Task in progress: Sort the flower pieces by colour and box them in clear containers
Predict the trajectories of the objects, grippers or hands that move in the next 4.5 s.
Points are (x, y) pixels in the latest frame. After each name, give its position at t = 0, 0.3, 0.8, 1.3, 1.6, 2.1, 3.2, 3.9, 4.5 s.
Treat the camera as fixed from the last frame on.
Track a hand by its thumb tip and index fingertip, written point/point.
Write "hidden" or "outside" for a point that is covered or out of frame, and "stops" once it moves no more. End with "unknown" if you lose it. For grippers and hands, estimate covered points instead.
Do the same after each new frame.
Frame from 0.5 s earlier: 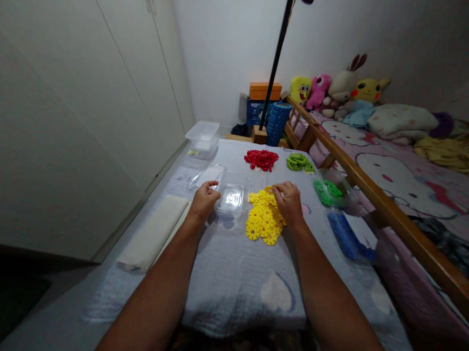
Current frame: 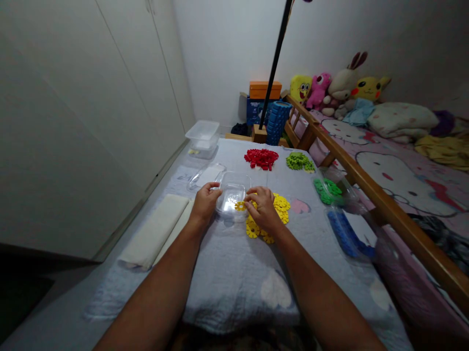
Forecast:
yellow flower piece: hidden hidden hidden (281, 201) (278, 196) (239, 207) (237, 208) hidden hidden
yellow flower piece: hidden hidden hidden hidden hidden hidden (281, 201) (239, 208) (238, 211)
right hand: (245, 202)/(243, 204) (245, 202)/(242, 204) (284, 203)/(281, 198) (281, 206)/(281, 200) (282, 196)/(276, 196) (245, 206)/(240, 206) (281, 203)/(283, 198) (244, 206)/(240, 206) (266, 194)/(261, 192)

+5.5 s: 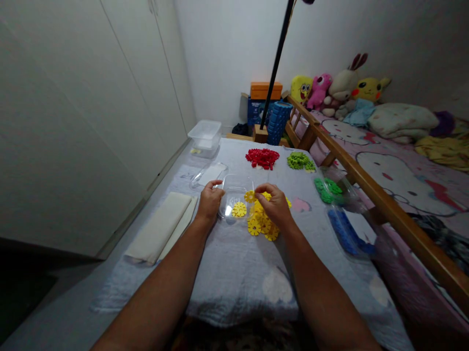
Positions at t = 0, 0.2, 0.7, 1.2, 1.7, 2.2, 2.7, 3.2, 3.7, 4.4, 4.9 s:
pile of yellow flower pieces: (266, 217) (266, 217) (266, 217) (266, 217) (266, 217) (266, 217) (268, 209) (270, 204) (266, 203) (271, 210) (271, 210)
yellow flower piece: (250, 196) (239, 208) (239, 208) hidden hidden hidden hidden hidden hidden hidden hidden
yellow flower piece: hidden hidden hidden (267, 205) (253, 197) (235, 209) hidden hidden hidden hidden hidden
yellow flower piece: hidden hidden hidden hidden hidden hidden hidden hidden hidden (245, 200) (234, 207)
right hand: (257, 194)/(254, 194) (243, 204)/(239, 205) (257, 196)/(250, 195) (269, 209)/(269, 206) (256, 194)/(254, 195) (241, 207)/(236, 209) (251, 216)/(250, 205) (253, 216)/(254, 202) (261, 209)/(261, 203) (246, 197)/(242, 197) (238, 202)/(231, 202)

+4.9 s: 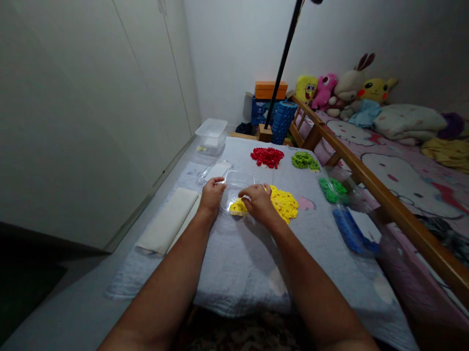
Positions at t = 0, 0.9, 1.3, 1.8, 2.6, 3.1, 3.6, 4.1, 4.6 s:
yellow flower piece: hidden (262, 198) (253, 193) (241, 205) hidden hidden hidden hidden hidden
yellow flower piece: hidden hidden hidden hidden (263, 200) (262, 197) (245, 200) (242, 204) hidden
right hand: (245, 198)/(238, 199) (264, 199)/(262, 198) (260, 192)/(258, 194) (246, 201)/(243, 201) (263, 203)/(262, 200) (267, 197)/(264, 197) (252, 198)/(251, 200) (258, 194)/(253, 193) (263, 205)/(263, 201)

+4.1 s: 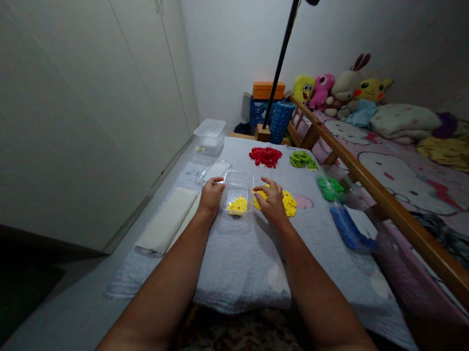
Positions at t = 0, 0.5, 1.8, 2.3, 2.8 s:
yellow flower piece: hidden (261, 200) (241, 203) hidden hidden
right hand: (257, 193)/(252, 192) (261, 204)/(261, 200) (250, 199)/(241, 196) (260, 200)/(259, 194) (263, 198)/(261, 196)

